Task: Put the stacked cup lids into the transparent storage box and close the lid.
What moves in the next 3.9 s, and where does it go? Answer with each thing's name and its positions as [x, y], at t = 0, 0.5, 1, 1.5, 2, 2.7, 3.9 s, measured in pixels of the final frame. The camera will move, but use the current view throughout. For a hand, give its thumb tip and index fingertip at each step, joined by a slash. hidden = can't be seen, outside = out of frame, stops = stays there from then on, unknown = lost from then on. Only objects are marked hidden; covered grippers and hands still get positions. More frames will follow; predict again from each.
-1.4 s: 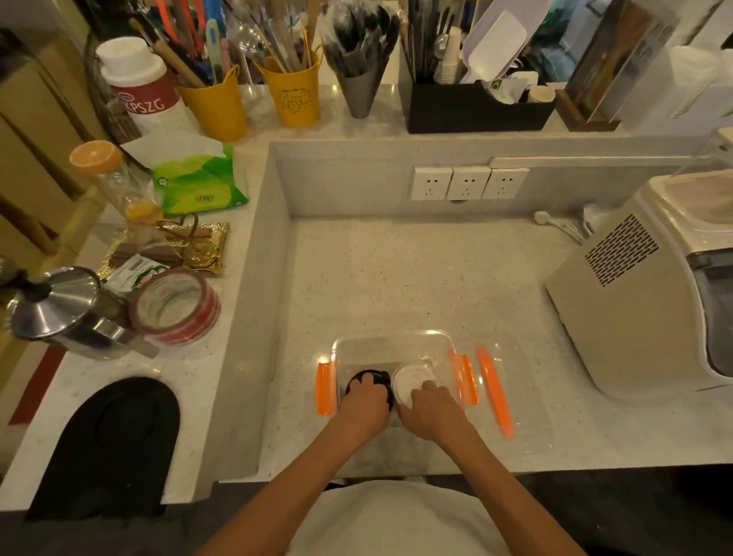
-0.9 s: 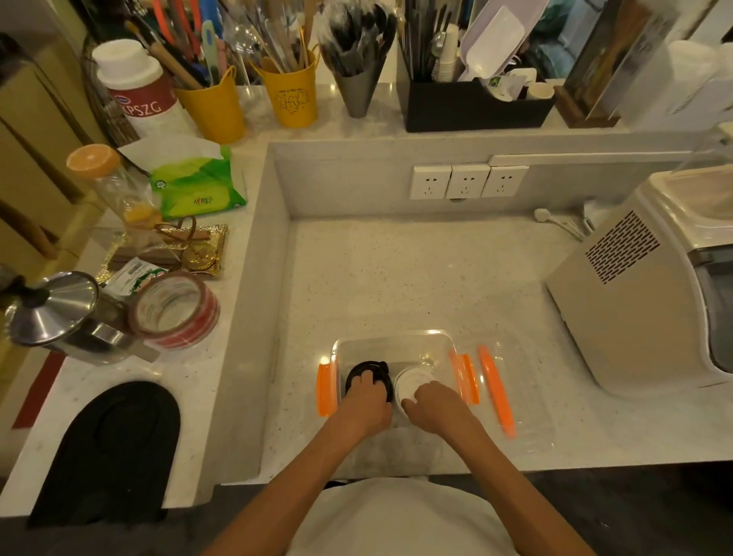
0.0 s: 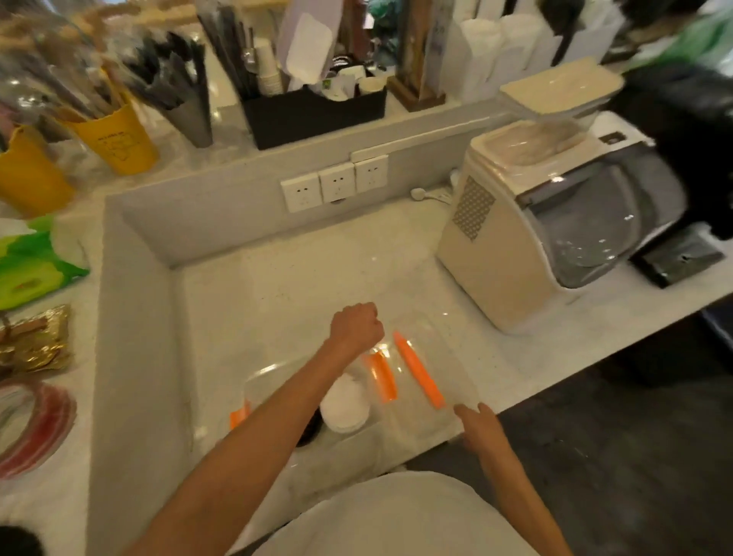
clear box lid with orange handle: [419, 373] [435, 374] [332, 334] [309, 392] [315, 402] [314, 402] [303, 391]
left hand: [372, 320]/[372, 312] [411, 323]/[400, 320] [270, 323]/[268, 339] [241, 419]/[251, 435] [257, 426]/[255, 410] [253, 427]/[251, 412] [306, 468]/[294, 435]
right hand: [455, 406]/[465, 403] [451, 425]/[468, 415] [394, 314]/[386, 330] [362, 372]/[365, 342] [368, 389]/[369, 354] [365, 390]/[371, 353] [361, 426]/[352, 403]

